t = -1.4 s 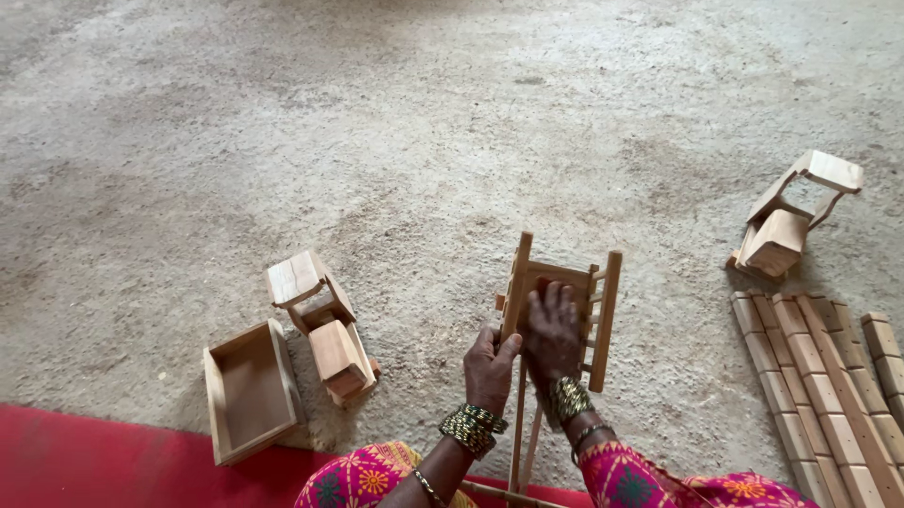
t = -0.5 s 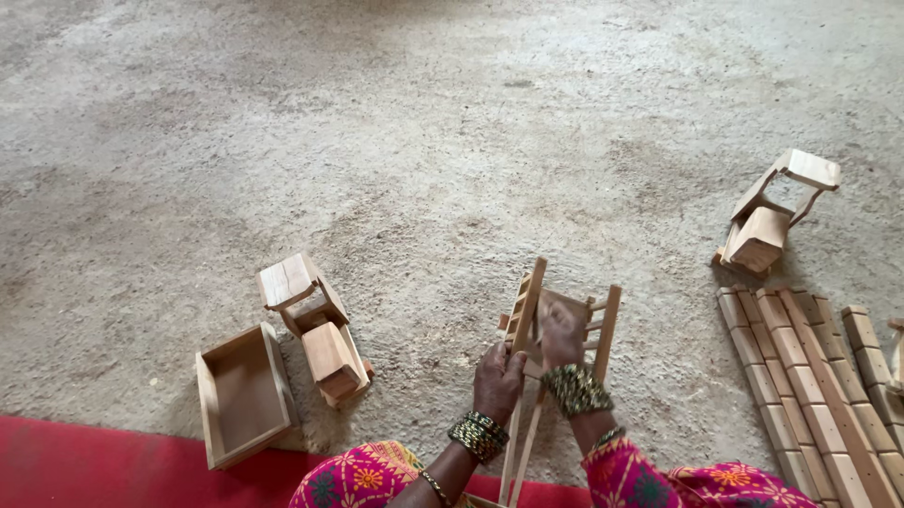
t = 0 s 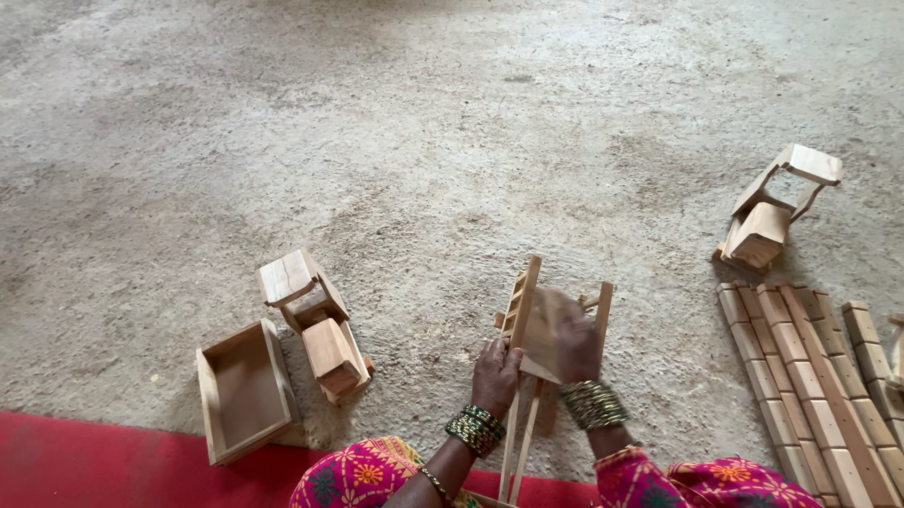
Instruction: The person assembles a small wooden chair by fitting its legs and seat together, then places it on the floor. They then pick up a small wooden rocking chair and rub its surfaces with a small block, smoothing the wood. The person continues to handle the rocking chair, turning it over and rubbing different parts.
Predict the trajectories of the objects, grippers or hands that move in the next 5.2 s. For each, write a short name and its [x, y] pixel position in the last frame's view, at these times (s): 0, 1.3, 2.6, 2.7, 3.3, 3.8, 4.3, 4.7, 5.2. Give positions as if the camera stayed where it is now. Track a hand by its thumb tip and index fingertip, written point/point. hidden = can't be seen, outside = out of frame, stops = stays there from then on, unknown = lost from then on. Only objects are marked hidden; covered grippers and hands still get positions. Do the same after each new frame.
small sanding block with red sandpaper: hidden [500, 353] [571, 344] [569, 344] [575, 334] [579, 280] hidden hidden hidden
left hand: [518, 348]/[517, 351] [471, 325]/[510, 339] [499, 343]/[504, 348] [499, 343]/[503, 349] [500, 343]/[501, 352] [500, 345]/[502, 353] [499, 341]/[500, 343] [498, 340]/[499, 346] [498, 338]/[496, 339]
right hand: [548, 315]/[546, 293] [498, 378]/[481, 347] [554, 370]/[562, 346] [561, 373]/[560, 340] [578, 376]/[566, 327] [581, 317]/[571, 265] [587, 321]/[569, 273] [575, 373]/[563, 328] [577, 378]/[564, 333]

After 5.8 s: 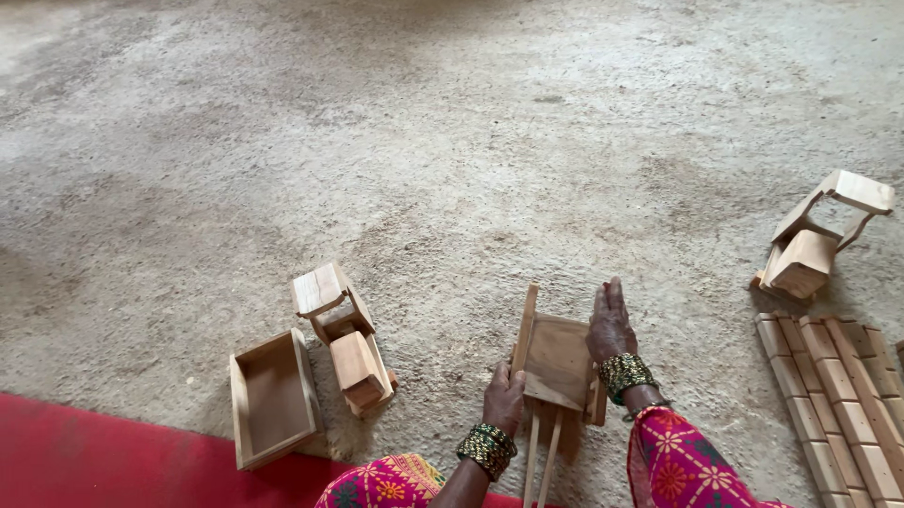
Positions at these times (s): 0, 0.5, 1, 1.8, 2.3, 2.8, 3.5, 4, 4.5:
right hand: [609, 322]/[602, 271] [599, 307]/[619, 277] [595, 366]/[610, 339] [603, 384]/[594, 333] [608, 317]/[600, 263] [609, 401]/[593, 349] [607, 327]/[601, 277] [608, 373]/[593, 325] [602, 409]/[589, 356]

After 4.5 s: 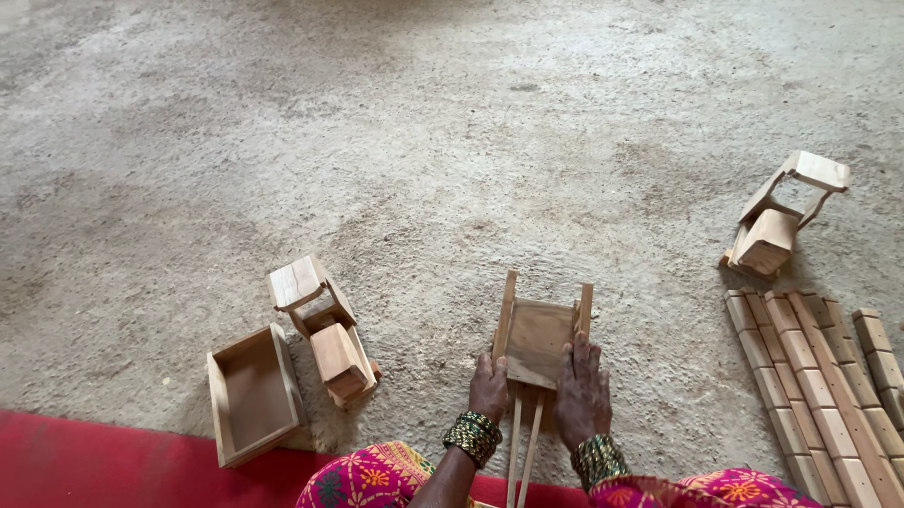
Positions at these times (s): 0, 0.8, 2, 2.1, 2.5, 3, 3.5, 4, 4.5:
small sanding block with red sandpaper: hidden hidden [597, 309] [597, 316] [590, 361] [601, 379] [573, 324] [552, 328] [528, 333]
right hand: [583, 391]/[570, 340] [581, 300]/[580, 258] [585, 301]/[578, 286] [588, 311]/[581, 288] [588, 365]/[582, 328] [606, 373]/[595, 364] [588, 324]/[573, 308] [510, 272]/[503, 253] [533, 314]/[519, 328]

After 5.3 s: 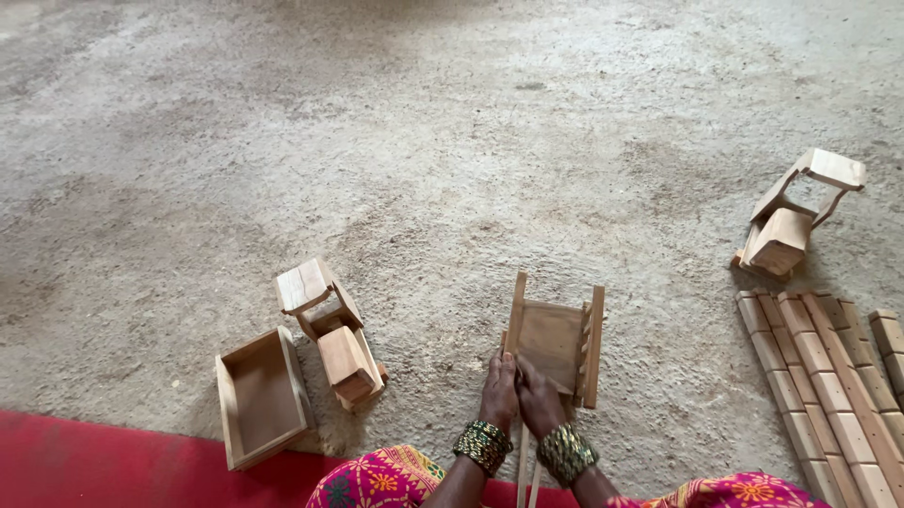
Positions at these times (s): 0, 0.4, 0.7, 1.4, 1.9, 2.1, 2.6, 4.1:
left hand: [506, 352]/[510, 345] [511, 354]/[504, 340] [509, 354]/[504, 341] [500, 350]/[515, 344] [449, 355]/[456, 364] [469, 348]/[472, 354] [514, 350]/[515, 345] [516, 349]/[507, 346]
right hand: [511, 353]/[510, 331] [543, 293]/[531, 282] [517, 285]/[505, 272] [495, 309]/[500, 315] [480, 362]/[477, 366] [517, 327]/[500, 320] [610, 321]/[605, 299] [602, 380]/[601, 359]

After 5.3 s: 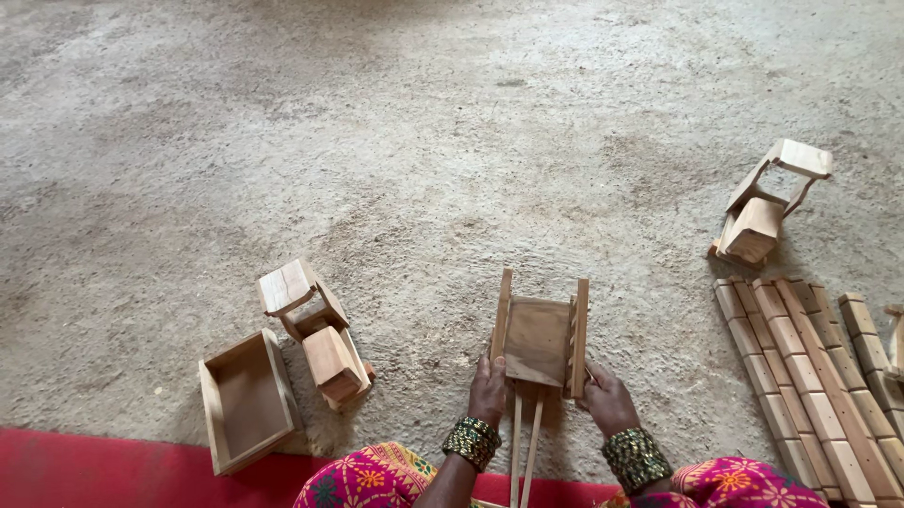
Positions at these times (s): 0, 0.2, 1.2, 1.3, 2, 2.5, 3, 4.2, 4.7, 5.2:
small sanding block with red sandpaper: [589, 377] [592, 377] [580, 284] [578, 295] [512, 337] hidden hidden hidden [581, 365] [591, 376]
left hand: [502, 345]/[492, 341] [503, 344]/[499, 340] [503, 345]/[489, 342] [504, 345]/[491, 343] [461, 336]/[499, 339] [459, 340]/[501, 341] [498, 343]/[502, 342] [507, 358]/[479, 349] [523, 383]/[497, 375] [536, 413]/[511, 405]
right hand: [586, 382]/[580, 356] [597, 364]/[587, 353] [592, 301]/[569, 264] [589, 322]/[567, 284] [512, 373]/[503, 342] [490, 358]/[481, 327] [500, 275]/[498, 254] [520, 395]/[507, 368] [586, 360]/[581, 334] [594, 367]/[592, 351]

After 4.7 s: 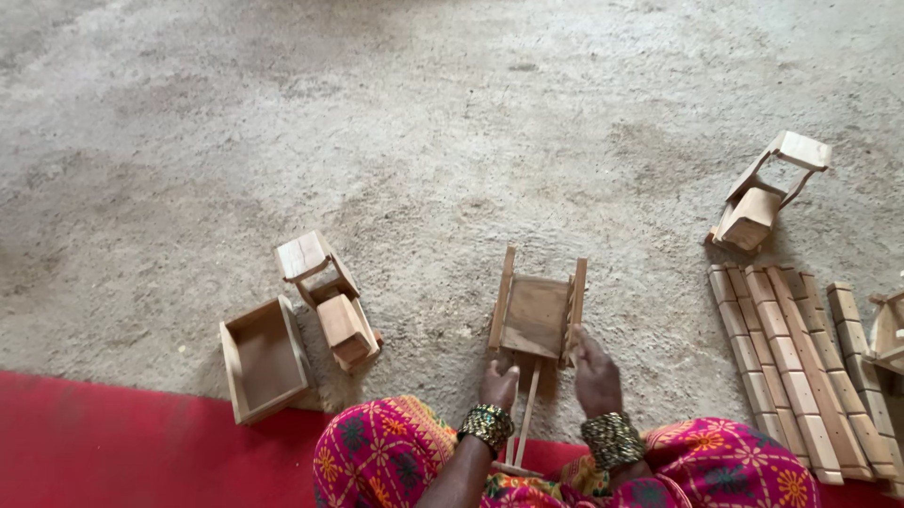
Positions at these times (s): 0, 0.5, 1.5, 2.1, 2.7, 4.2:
wooden toy cart with railed sides and long shafts: [535, 317] [535, 318] [532, 310] [535, 317] [532, 302] [559, 339]
small sanding block with red sandpaper: [578, 343] [587, 353] [601, 344] [518, 326] [560, 335] [583, 287]
left hand: [522, 358]/[497, 351] [533, 387]/[509, 379] [530, 414]/[523, 413] [527, 443]/[516, 449] [558, 431]/[545, 376] [425, 302]/[437, 318]
right hand: [583, 338]/[579, 314] [590, 345]/[589, 331] [606, 330]/[605, 311] [513, 335]/[505, 321] [569, 337]/[547, 324] [585, 298]/[574, 268]

